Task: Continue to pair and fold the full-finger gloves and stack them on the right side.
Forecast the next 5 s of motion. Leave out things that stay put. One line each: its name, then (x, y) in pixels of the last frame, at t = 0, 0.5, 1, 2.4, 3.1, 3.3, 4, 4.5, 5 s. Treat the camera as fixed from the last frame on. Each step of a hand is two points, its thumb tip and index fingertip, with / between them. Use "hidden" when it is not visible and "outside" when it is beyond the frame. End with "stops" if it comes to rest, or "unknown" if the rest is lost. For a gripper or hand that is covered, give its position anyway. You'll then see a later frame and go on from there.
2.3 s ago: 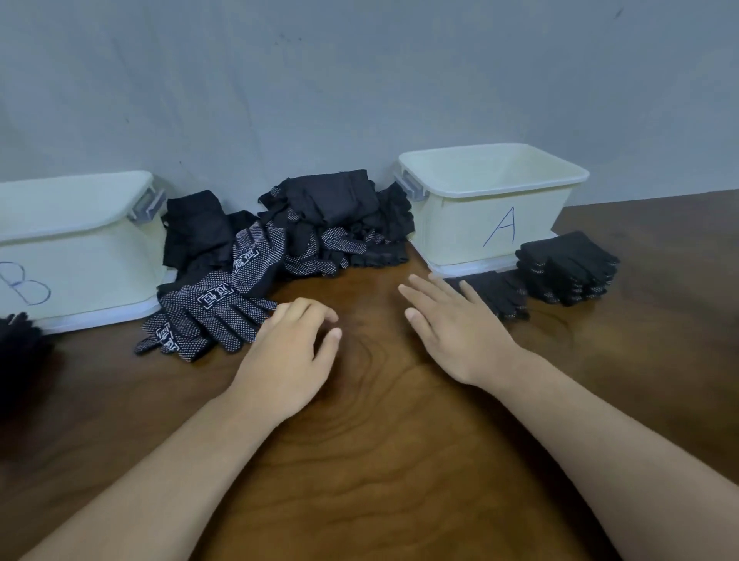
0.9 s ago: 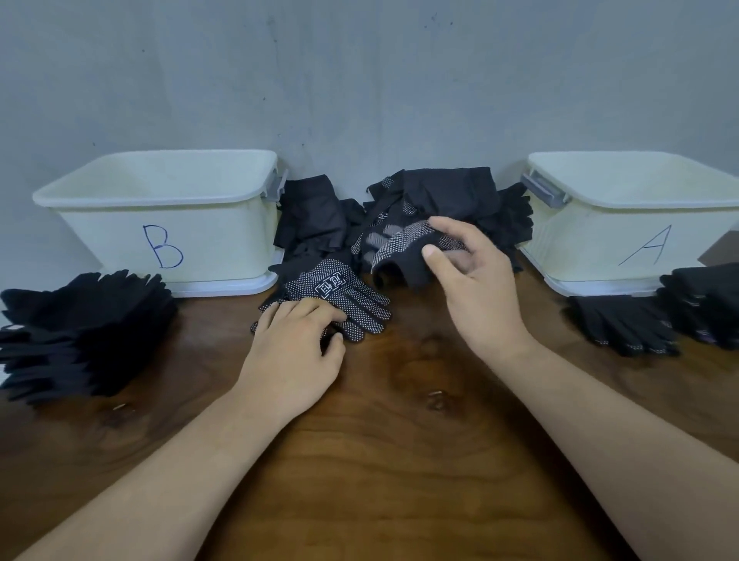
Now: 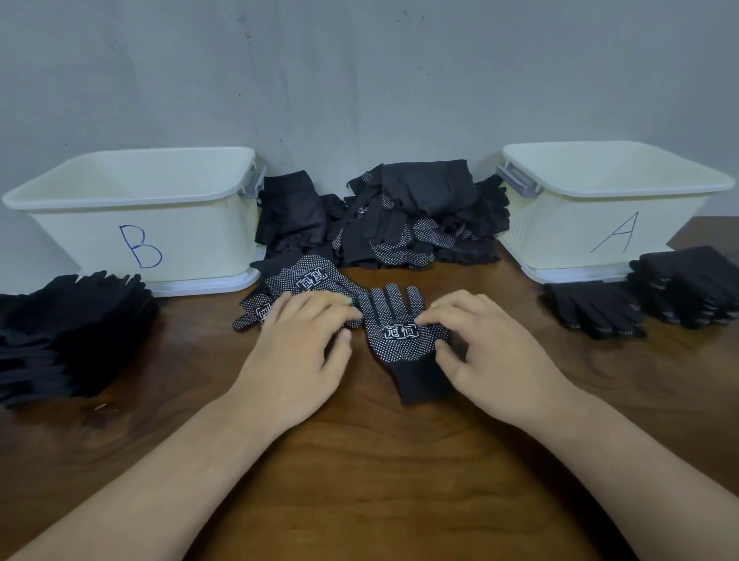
black full-finger glove with white grip dots: (404, 341) (411, 350) (409, 364) (409, 400) stops
black full-finger glove with white grip dots: (385, 229) (385, 229) (385, 229) (385, 229) (385, 229) (385, 229) (385, 229) (383, 221) (400, 200)
black fingerless glove with 5.11 label: (426, 187) (426, 187) (426, 187) (426, 187) (426, 187) (432, 181) (439, 278) stops
left hand: (345, 332)/(361, 316) (395, 372)/(414, 364) (393, 367)/(394, 371) (412, 405)/(390, 323) (339, 318)/(332, 292) (336, 316)/(332, 291) (343, 323)/(336, 296) stops
right hand: (439, 346)/(419, 326) (434, 331)/(441, 330) (441, 324)/(436, 303) (408, 408)/(398, 326) (413, 242)/(413, 211) (428, 205)/(432, 176) (404, 227)/(389, 199) (393, 229)/(393, 202) (415, 167)/(418, 130)

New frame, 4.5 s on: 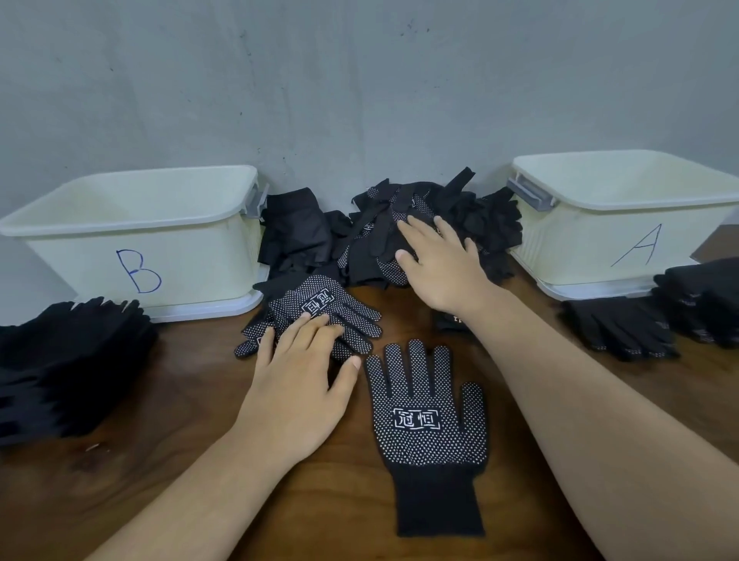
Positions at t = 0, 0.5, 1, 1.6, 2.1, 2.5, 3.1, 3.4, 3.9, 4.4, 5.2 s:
black full-finger glove with white grip dots: (390, 237) (408, 216) (352, 242) (331, 307) (326, 299) (306, 306) (305, 314) (293, 323) (364, 257) (403, 259) (424, 346)
left hand: (354, 353)/(345, 323) (354, 352)/(345, 322) (360, 330)/(304, 267) (331, 347)/(321, 308) (329, 337)/(314, 295) (320, 306)/(285, 264) (264, 267)/(290, 318) (220, 258)/(258, 320) (274, 288)/(301, 309) (410, 427)/(405, 399) (351, 363)/(355, 353)
right hand: (402, 246)/(401, 217) (424, 182)/(427, 144) (401, 177)/(381, 151) (374, 312)/(350, 299) (367, 281)/(351, 270) (303, 256)/(284, 236) (301, 245)/(321, 276) (296, 245)/(333, 281) (377, 175)/(371, 199) (413, 192)/(408, 219) (431, 289)/(442, 320)

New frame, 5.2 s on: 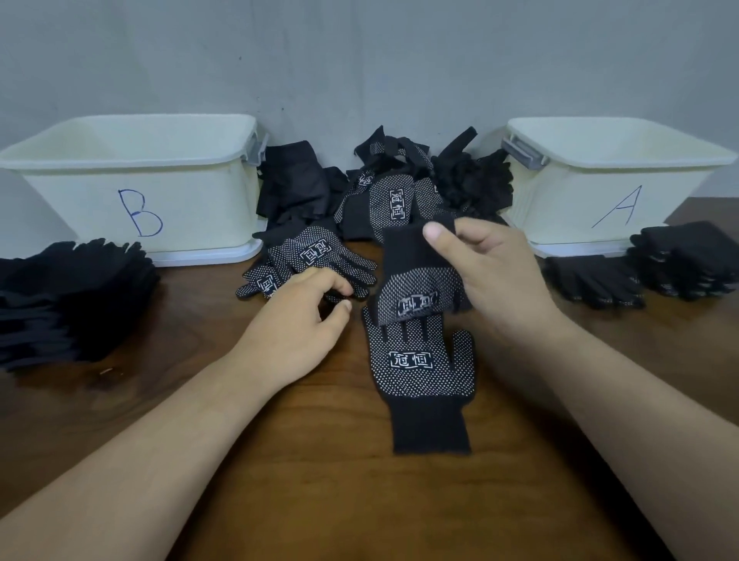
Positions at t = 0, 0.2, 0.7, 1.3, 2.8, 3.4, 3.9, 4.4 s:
black full-finger glove with white grip dots: (418, 283) (417, 319) (421, 338) (420, 336) (430, 359) (435, 364) (437, 364) (444, 364)
left hand: (349, 303)/(353, 295) (351, 309)/(356, 298) (372, 332)/(379, 311) (383, 349)/(391, 306) (421, 396)/(411, 354) (431, 344)/(440, 319) (431, 325)/(433, 279) (456, 328)/(453, 284)
right hand: (427, 228)/(436, 262) (436, 291)/(433, 299) (464, 372)/(436, 365) (457, 365)/(428, 348) (471, 325)/(473, 326) (446, 350)/(434, 325) (454, 342)/(443, 313) (464, 354)/(477, 353)

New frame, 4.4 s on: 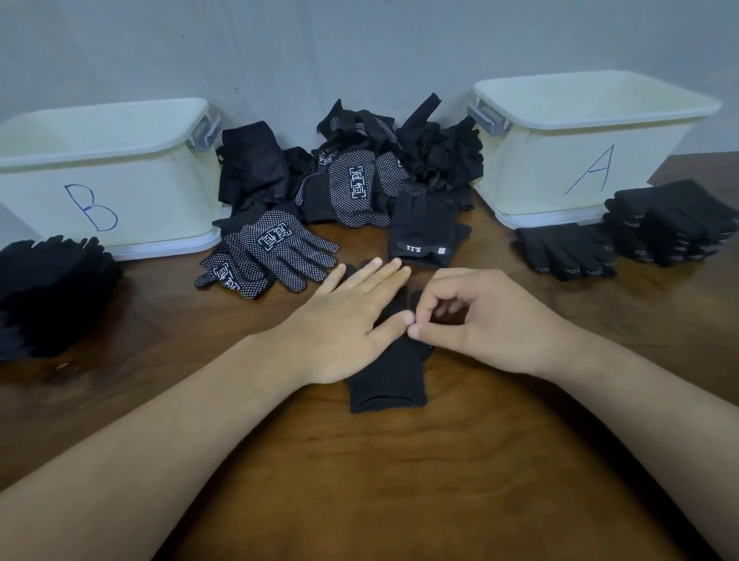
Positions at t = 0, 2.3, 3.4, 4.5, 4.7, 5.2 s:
black full-finger glove with white grip dots: (395, 345) (370, 339) (373, 347) (374, 337) stops
left hand: (407, 308)/(409, 262) (342, 384)/(360, 367) (356, 337)/(353, 340) (356, 340)/(361, 313) (351, 336)/(367, 303) (364, 368)/(362, 356)
right hand: (412, 333)/(424, 332) (390, 397)/(395, 393) (394, 357)/(445, 366) (391, 331)/(416, 316) (393, 336)/(373, 323) (403, 339)/(384, 344)

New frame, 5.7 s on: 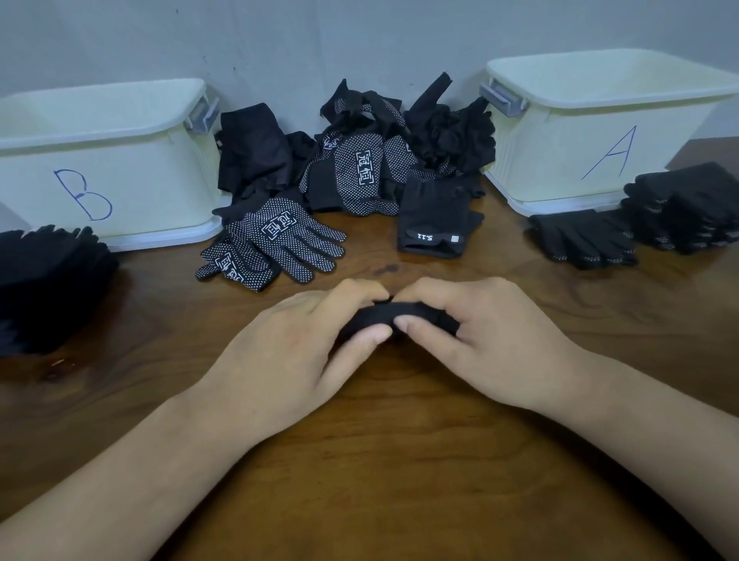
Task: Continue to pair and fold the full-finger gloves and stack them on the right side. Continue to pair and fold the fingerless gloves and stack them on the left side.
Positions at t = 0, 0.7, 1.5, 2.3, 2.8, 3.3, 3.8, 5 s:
black full-finger glove with white grip dots: (393, 320) (387, 302) (566, 214) (596, 226) (583, 228) stops
black full-finger glove with white grip dots: (393, 316) (387, 298) (567, 210) (596, 222) (584, 224) stops
black fingerless glove with 5.11 label: (436, 215) (436, 215) (436, 215) (436, 215) (436, 215) (436, 215) (436, 215) (373, 289)
left hand: (381, 329)/(384, 295) (357, 309)/(370, 265) (519, 219)/(545, 181) (554, 217)/(569, 194) (554, 223)/(568, 205) (550, 231)/(551, 208) (339, 282)/(351, 264) (319, 254)/(318, 268)
right hand: (402, 313)/(391, 311) (425, 289)/(407, 276) (598, 190)/(576, 176) (632, 211)/(615, 200) (637, 218)/(618, 225) (621, 194)/(614, 212) (495, 261)/(483, 250) (412, 207)/(385, 220)

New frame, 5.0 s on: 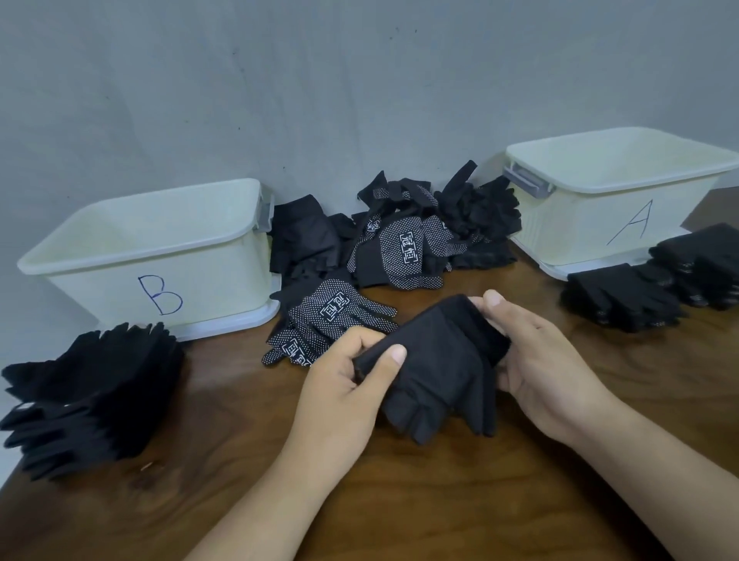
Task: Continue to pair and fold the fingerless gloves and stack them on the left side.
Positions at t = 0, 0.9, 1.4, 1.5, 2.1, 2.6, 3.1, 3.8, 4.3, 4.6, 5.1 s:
black fingerless glove with 5.11 label: (439, 368) (475, 405) (460, 388) (458, 397) (442, 402) (447, 397) (453, 402) stops
black fingerless glove: (304, 234) (304, 234) (304, 234) (304, 234) (304, 234) (304, 234) (304, 234) (311, 235) (319, 203) (398, 221) (577, 359)
left hand: (400, 347)/(399, 359) (401, 363)/(412, 375) (406, 365)/(409, 338) (410, 369)/(413, 340) (413, 376)/(416, 361) (395, 375)/(389, 367) (320, 319)/(333, 320) (339, 310)/(324, 367) (325, 318)/(343, 369) (343, 269)/(334, 247) (525, 214)/(490, 299)
right hand: (481, 298)/(451, 306) (482, 349)/(481, 363) (469, 365)/(447, 352) (475, 352)/(454, 344) (431, 409)/(418, 343) (421, 426)/(417, 338) (338, 271)/(338, 236) (294, 220)/(295, 199) (347, 164)/(345, 157) (394, 189)/(389, 152) (578, 240)/(569, 254)

